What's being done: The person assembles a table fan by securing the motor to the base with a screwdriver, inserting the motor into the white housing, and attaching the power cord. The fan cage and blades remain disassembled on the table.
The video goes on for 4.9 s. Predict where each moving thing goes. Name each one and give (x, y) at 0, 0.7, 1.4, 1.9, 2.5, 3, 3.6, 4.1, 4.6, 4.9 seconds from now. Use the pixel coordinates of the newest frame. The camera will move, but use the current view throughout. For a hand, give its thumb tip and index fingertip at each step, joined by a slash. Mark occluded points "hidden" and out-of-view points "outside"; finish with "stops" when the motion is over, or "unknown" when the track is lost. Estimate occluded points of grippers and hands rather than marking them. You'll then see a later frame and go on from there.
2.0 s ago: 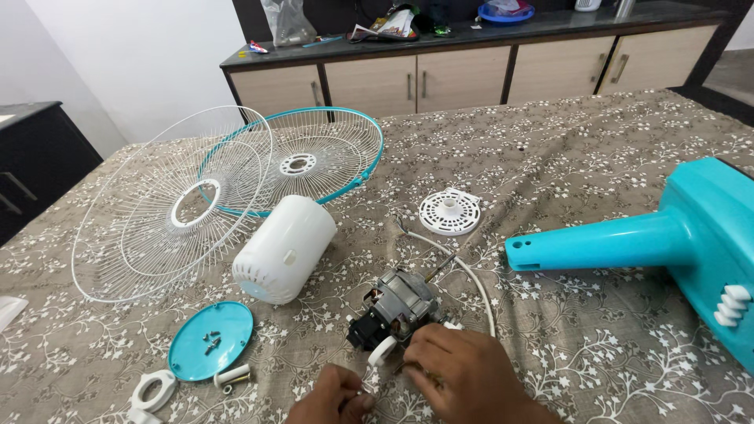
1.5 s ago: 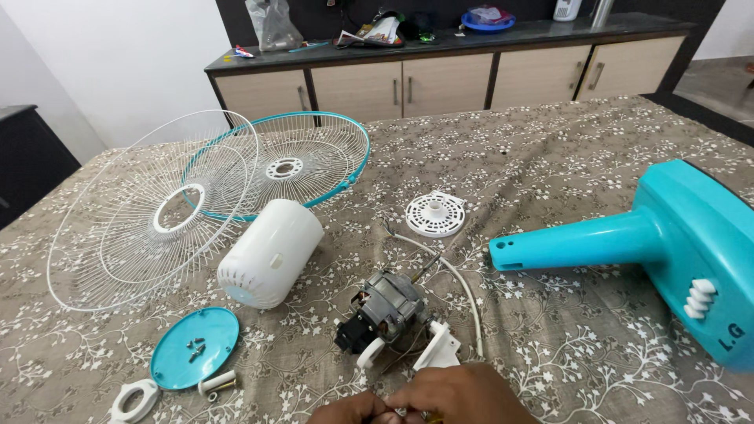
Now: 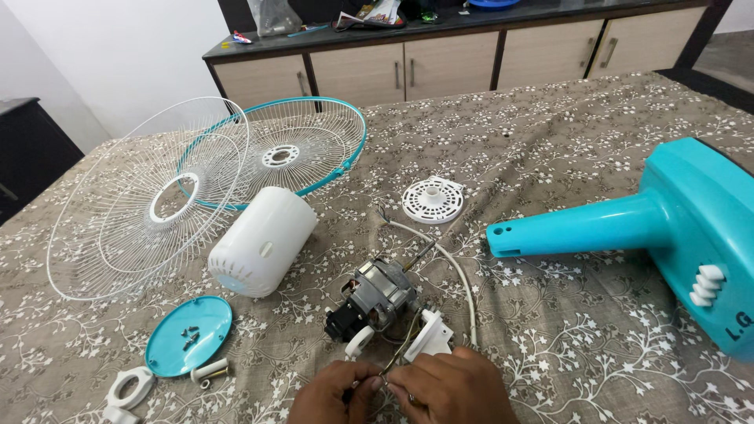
yellow screwdriver: (415, 400) (414, 385) hidden hidden hidden hidden (474, 322) (464, 336) stops
left hand: (377, 381)/(377, 369) (378, 372)/(376, 373) (359, 364)/(355, 345) (356, 361)/(355, 342) (365, 375)/(369, 341) (375, 364)/(365, 350) (371, 369)/(374, 368) (368, 367)/(370, 357) (367, 364)/(365, 370) (372, 358)/(356, 347)
right hand: (392, 390)/(400, 381) (384, 375)/(387, 364) (376, 364)/(374, 352) (374, 363)/(374, 352) (375, 362)/(376, 350) (377, 351)/(423, 342) (433, 350)/(462, 311) (427, 338)/(434, 341) (429, 341)/(441, 342) (426, 340)/(443, 331)

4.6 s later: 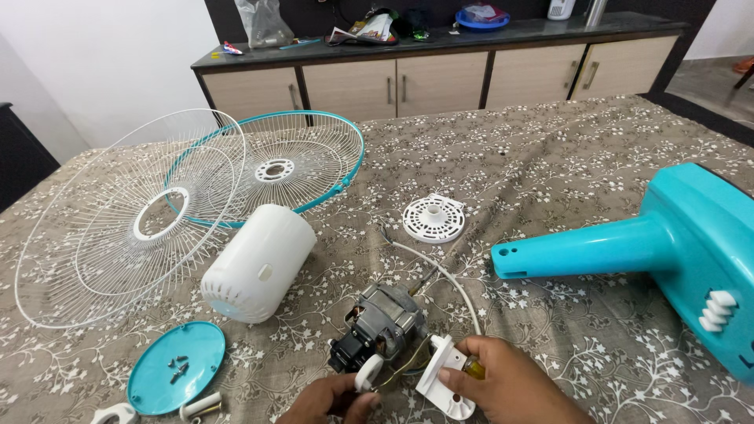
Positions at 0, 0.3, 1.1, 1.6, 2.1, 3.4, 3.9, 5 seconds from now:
grey fan motor with white bracket: (384, 319) (385, 320) (384, 336) (383, 345) (384, 345) stops
yellow screwdriver: (475, 369) (474, 367) (469, 398) (447, 423) (443, 423) outside outside (409, 418)
left hand: (371, 397)/(367, 402) (378, 391)/(359, 379) (379, 399)/(357, 388) stops
right hand: (439, 374)/(450, 373) (437, 373)/(452, 361) (491, 373)/(486, 390) outside/(441, 410) outside/(445, 415) outside outside (417, 423)/outside

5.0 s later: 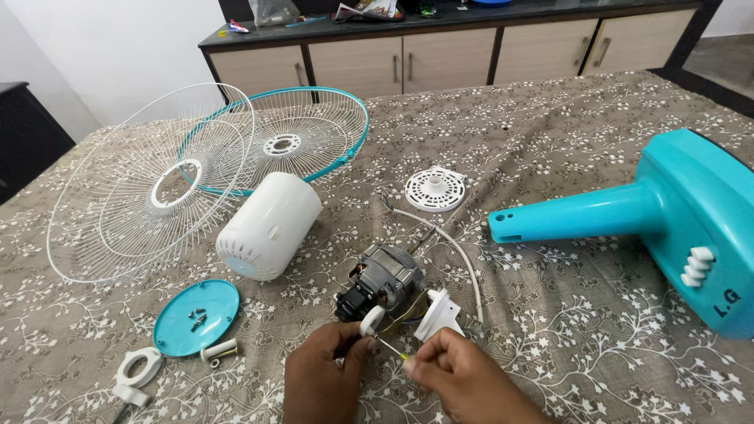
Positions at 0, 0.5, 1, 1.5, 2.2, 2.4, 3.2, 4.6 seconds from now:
yellow screwdriver: (406, 358) (409, 357) (425, 357) (412, 359) (419, 358) (410, 357) (410, 356) (415, 350)
right hand: (414, 362)/(422, 371) (414, 358)/(426, 386) (411, 364)/(423, 365) (415, 361)/(425, 399) (420, 370)/(436, 368) (412, 362)/(424, 384) (410, 357)/(424, 374) (425, 360)/(428, 345)

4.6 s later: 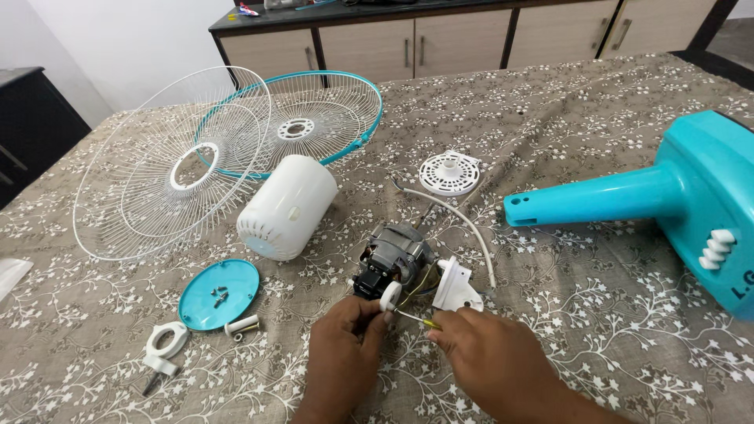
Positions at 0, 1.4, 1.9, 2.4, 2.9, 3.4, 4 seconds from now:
grey fan motor with white bracket: (396, 256) (390, 259) (390, 259) (390, 259) (388, 258) (386, 266) (387, 283)
yellow screwdriver: (431, 324) (393, 391) (126, 330) (142, 339) (147, 321) stops
left hand: (387, 316)/(380, 314) (380, 399)/(375, 390) (115, 362)/(112, 354) (123, 361)/(101, 359) (353, 274)/(328, 250) (399, 253)/(383, 270) (400, 288)/(369, 262)
right hand: (437, 338)/(439, 324) (406, 394)/(402, 379) (429, 330)/(433, 251) (433, 319)/(442, 244) (432, 320)/(449, 240) (444, 314)/(453, 259) (444, 312)/(453, 258)

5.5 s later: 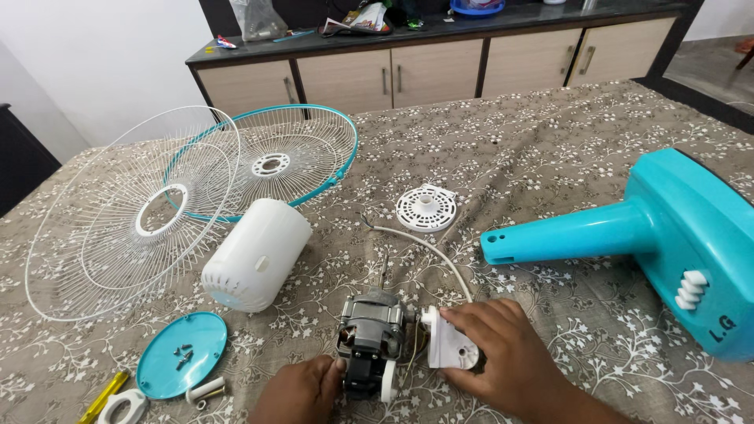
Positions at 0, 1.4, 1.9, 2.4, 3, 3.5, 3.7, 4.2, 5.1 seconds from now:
grey fan motor with white bracket: (372, 330) (373, 327) (374, 331) (375, 331) (376, 332) (336, 337) (317, 330) (290, 325) (287, 321)
white power cord: (441, 256) (441, 256) (441, 256) (441, 256) (442, 256) (478, 276) (491, 281) (495, 297) (463, 379)
left hand: (338, 363)/(328, 384) (343, 359)/(329, 394) (343, 369)/(340, 382) (319, 342)/(320, 331) (400, 350)/(344, 297) (350, 356)/(318, 297) (332, 346)/(290, 292) (311, 329)/(261, 302) (391, 362)/(402, 329)
right hand: (443, 375)/(445, 309) (442, 369)/(449, 311) (440, 375)/(448, 312) (489, 299)/(490, 285) (474, 334)/(452, 314) (463, 335)/(467, 321) (460, 333)/(470, 313) (455, 351)/(450, 324) (452, 395)/(468, 379)

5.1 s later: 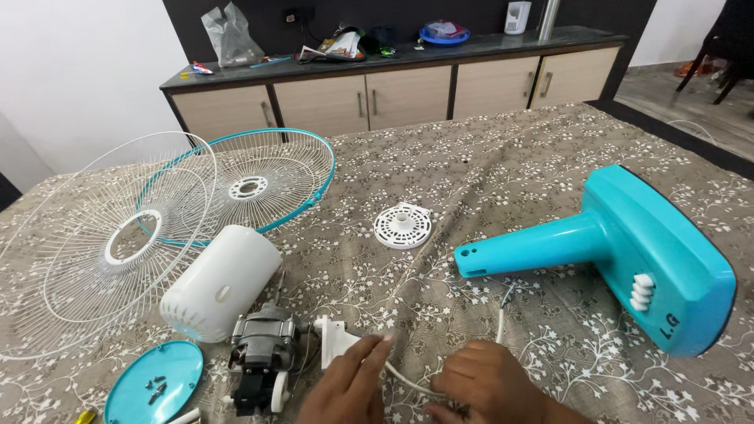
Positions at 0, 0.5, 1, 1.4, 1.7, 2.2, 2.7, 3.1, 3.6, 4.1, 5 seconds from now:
turquoise fan base: (608, 237) (608, 237) (608, 237) (608, 237) (608, 237) (608, 237) (608, 237) (608, 237) (608, 237) (605, 240) (612, 252)
white power cord: (442, 395) (464, 357) (446, 347) (480, 311) (491, 305) (499, 301) (504, 299) (487, 307) (406, 306) (413, 321) (409, 301)
left hand: (370, 382)/(380, 348) (381, 394)/(393, 374) (378, 384)/(378, 339) (373, 377)/(373, 358) (373, 376)/(372, 360) (370, 377)/(370, 366) (373, 379)/(368, 366) (405, 387)/(386, 349) (381, 341)/(382, 322) (377, 350)/(385, 342) (372, 332)/(370, 322)
right hand: (430, 412)/(446, 394) (468, 357)/(467, 344) (451, 325)/(436, 320) (488, 300)/(477, 298) (500, 296)/(489, 294) (509, 292)/(501, 288) (519, 290)/(513, 282) (493, 306)/(480, 302) (511, 283)/(520, 281) (527, 258)/(526, 243) (554, 258)/(539, 268)

